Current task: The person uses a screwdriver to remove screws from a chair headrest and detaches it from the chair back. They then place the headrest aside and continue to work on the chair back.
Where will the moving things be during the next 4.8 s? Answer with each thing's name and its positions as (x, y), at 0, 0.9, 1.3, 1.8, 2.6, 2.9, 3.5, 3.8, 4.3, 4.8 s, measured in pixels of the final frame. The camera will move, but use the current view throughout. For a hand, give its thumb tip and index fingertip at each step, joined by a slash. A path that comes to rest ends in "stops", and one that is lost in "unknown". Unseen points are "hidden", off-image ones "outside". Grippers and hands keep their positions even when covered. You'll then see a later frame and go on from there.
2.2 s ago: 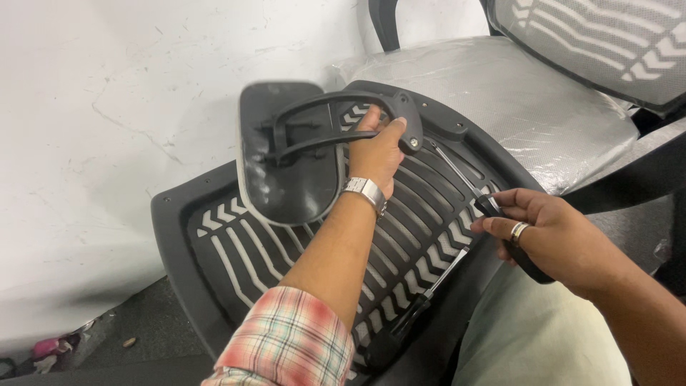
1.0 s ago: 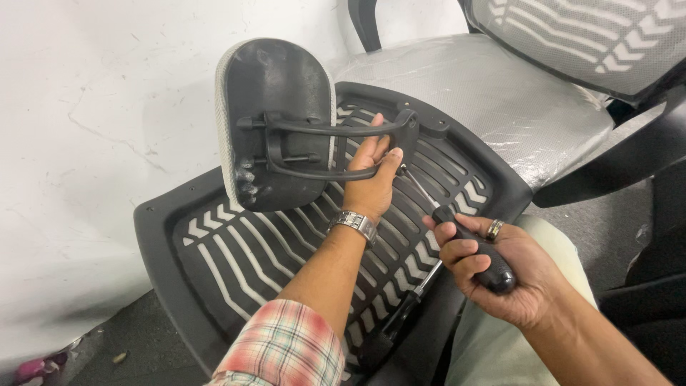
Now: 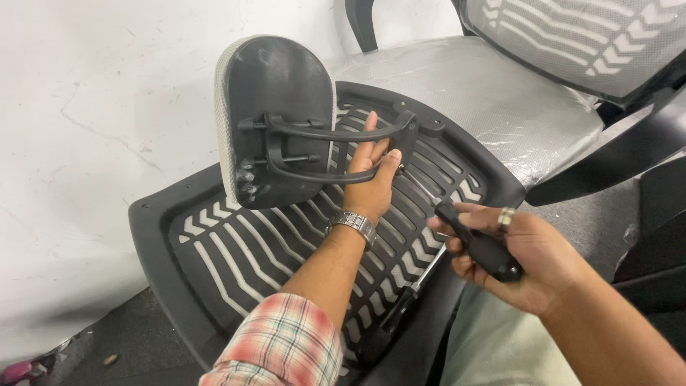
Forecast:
black headrest with grey mesh pad and bracket: (292, 129) (279, 129) (274, 140) (285, 140) (297, 97) (286, 119) (314, 133) (297, 138) (297, 143) (272, 155)
thin black-handled screwdriver: (459, 225) (450, 221) (456, 213) (455, 211) (437, 222) (437, 221) (427, 193) (418, 223) (407, 255) (407, 255)
large black-handled flathead screwdriver: (405, 300) (405, 300) (405, 300) (405, 300) (405, 300) (405, 300) (405, 300) (405, 300) (398, 329) (441, 190)
left hand: (395, 154)/(374, 114) (354, 142)/(376, 132) (392, 149)/(383, 134) (385, 160)/(389, 171) (375, 162)/(381, 161) (365, 157)/(375, 152) (362, 167)/(361, 180) (359, 156)/(348, 183) (372, 171)/(369, 182) (369, 156)/(364, 171)
right hand: (472, 210)/(451, 213) (469, 218)/(427, 220) (477, 214)/(437, 220) (478, 208)/(439, 214) (434, 238)/(441, 215) (434, 232)/(443, 220) (436, 207)/(432, 173) (393, 289)/(386, 254) (415, 333)/(387, 312) (444, 212)/(418, 181)

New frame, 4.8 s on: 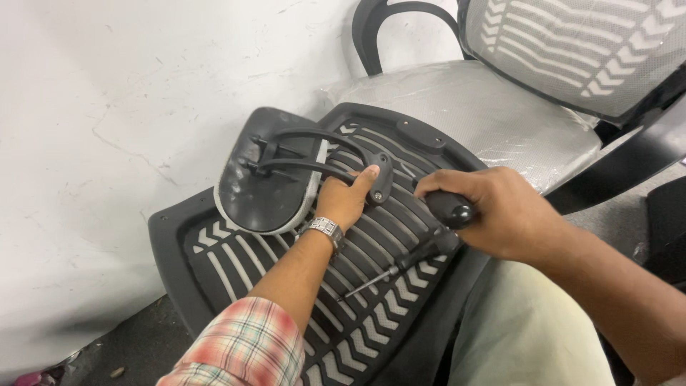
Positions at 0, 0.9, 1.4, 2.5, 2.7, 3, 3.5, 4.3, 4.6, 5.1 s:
black headrest with grey mesh pad and bracket: (283, 169) (277, 151) (273, 98) (283, 167) (272, 168) (270, 166) (270, 167) (272, 169) (274, 170) (269, 169)
large black-handled flathead screwdriver: (437, 199) (434, 218) (442, 210) (436, 186) (430, 180) (423, 179) (424, 171) (421, 185) (417, 182) (421, 161)
left hand: (374, 170)/(370, 185) (361, 211)/(357, 172) (389, 146)/(360, 107) (361, 107)/(366, 118) (344, 107)/(345, 96) (342, 101)/(352, 108) (349, 102)/(357, 116) (350, 104)/(353, 95) (354, 98)/(355, 90) (342, 97)/(342, 92)
right hand: (446, 223)/(420, 193) (430, 253)/(418, 213) (448, 229)/(440, 203) (453, 200)/(437, 190) (450, 196)/(433, 185) (448, 195)/(431, 180) (434, 200)/(433, 170) (438, 180)/(413, 199) (431, 183)/(418, 205) (438, 181)/(438, 180)

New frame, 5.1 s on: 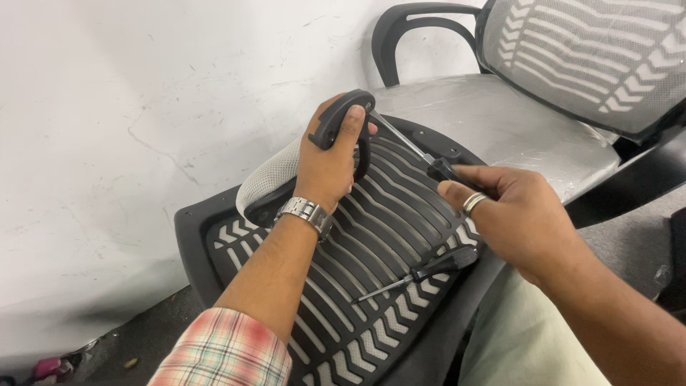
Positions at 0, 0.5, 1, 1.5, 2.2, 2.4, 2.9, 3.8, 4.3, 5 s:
large black-handled flathead screwdriver: (443, 172) (436, 184) (434, 179) (435, 184) (435, 182) (433, 189) (430, 188) (438, 187) (441, 166) (436, 181)
right hand: (454, 192)/(453, 191) (450, 193)/(438, 193) (448, 196)/(437, 182) (456, 185)/(424, 204) (441, 189)/(427, 196) (441, 188)/(422, 204) (443, 187)/(420, 203) (449, 185)/(429, 200) (440, 186)/(451, 153) (448, 178)/(422, 191)

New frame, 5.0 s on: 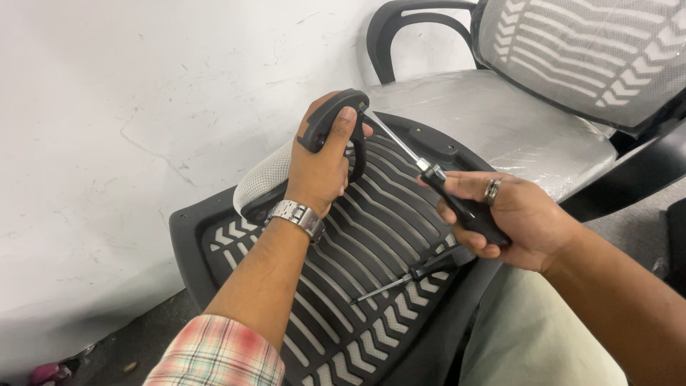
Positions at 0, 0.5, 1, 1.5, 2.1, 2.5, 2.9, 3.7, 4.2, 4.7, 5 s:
large black-handled flathead screwdriver: (436, 179) (434, 160) (448, 183) (453, 177) (454, 180) (453, 170) (449, 167) (437, 176) (431, 180) (436, 178) (439, 180)
left hand: (352, 105)/(352, 97) (338, 102)/(343, 98) (357, 110)/(357, 101) (365, 115)/(366, 105) (367, 111)/(366, 103) (365, 106)/(364, 97) (362, 100)/(361, 92) (365, 97)/(364, 88) (354, 96)/(358, 90) (360, 99)/(359, 92) (363, 101)/(362, 95)
right hand: (448, 176)/(422, 190) (453, 169)/(447, 158) (477, 184)/(437, 196) (457, 200)/(464, 166) (483, 183)/(447, 202) (463, 192)/(465, 168) (456, 187)/(456, 163) (436, 199)/(441, 170) (454, 183)/(430, 190) (457, 181)/(429, 178) (460, 181)/(446, 196)

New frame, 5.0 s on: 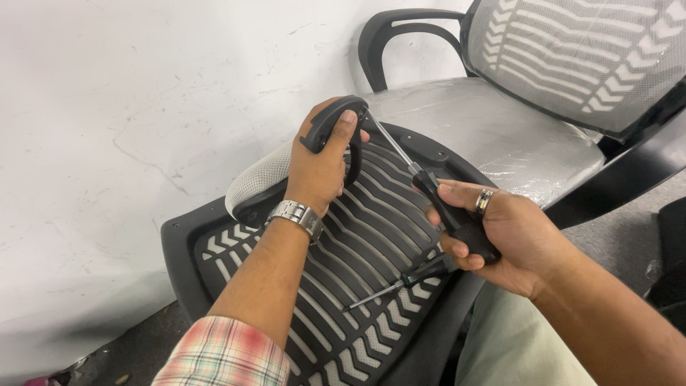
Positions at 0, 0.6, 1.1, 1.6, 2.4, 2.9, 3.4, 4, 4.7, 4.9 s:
large black-handled flathead screwdriver: (429, 187) (437, 184) (439, 182) (445, 183) (447, 184) (438, 178) (433, 180) (431, 179) (422, 175) (421, 176)
left hand: (354, 109)/(353, 103) (356, 116)/(357, 109) (362, 111)/(360, 103) (367, 116)/(365, 104) (367, 116)/(364, 104) (355, 111)/(353, 106) (348, 106)/(348, 100) (350, 107)/(347, 96) (340, 103)/(343, 98) (342, 103)/(344, 97)
right hand: (449, 187)/(436, 202) (457, 184)/(445, 202) (461, 182)/(431, 193) (469, 184)/(431, 193) (472, 185)/(435, 195) (462, 178)/(428, 189) (454, 179)/(419, 191) (445, 181)/(436, 190) (447, 175)/(420, 197) (439, 180)/(417, 188)

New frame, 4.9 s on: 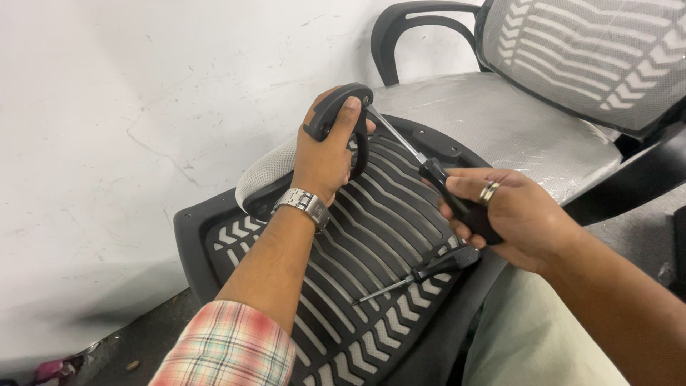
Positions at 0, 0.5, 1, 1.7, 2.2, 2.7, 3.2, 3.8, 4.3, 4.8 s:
large black-handled flathead screwdriver: (434, 174) (436, 164) (435, 160) (434, 165) (428, 166) (431, 173) (425, 178) (440, 163) (426, 174) (429, 165)
left hand: (357, 98)/(358, 92) (353, 93)/(358, 101) (352, 93)/(357, 103) (356, 94)/(360, 104) (353, 91)/(359, 103) (354, 90)/(359, 103) (355, 93)/(359, 103) (352, 93)/(357, 104) (350, 93)/(355, 106) (347, 95)/(351, 98)
right hand: (453, 177)/(430, 186) (444, 190)/(454, 169) (443, 181)/(448, 157) (451, 175)/(440, 179) (437, 180)/(437, 169) (453, 172)/(418, 189) (445, 175)/(423, 200) (436, 178)/(448, 161) (452, 179)/(422, 182) (436, 189)/(440, 160)

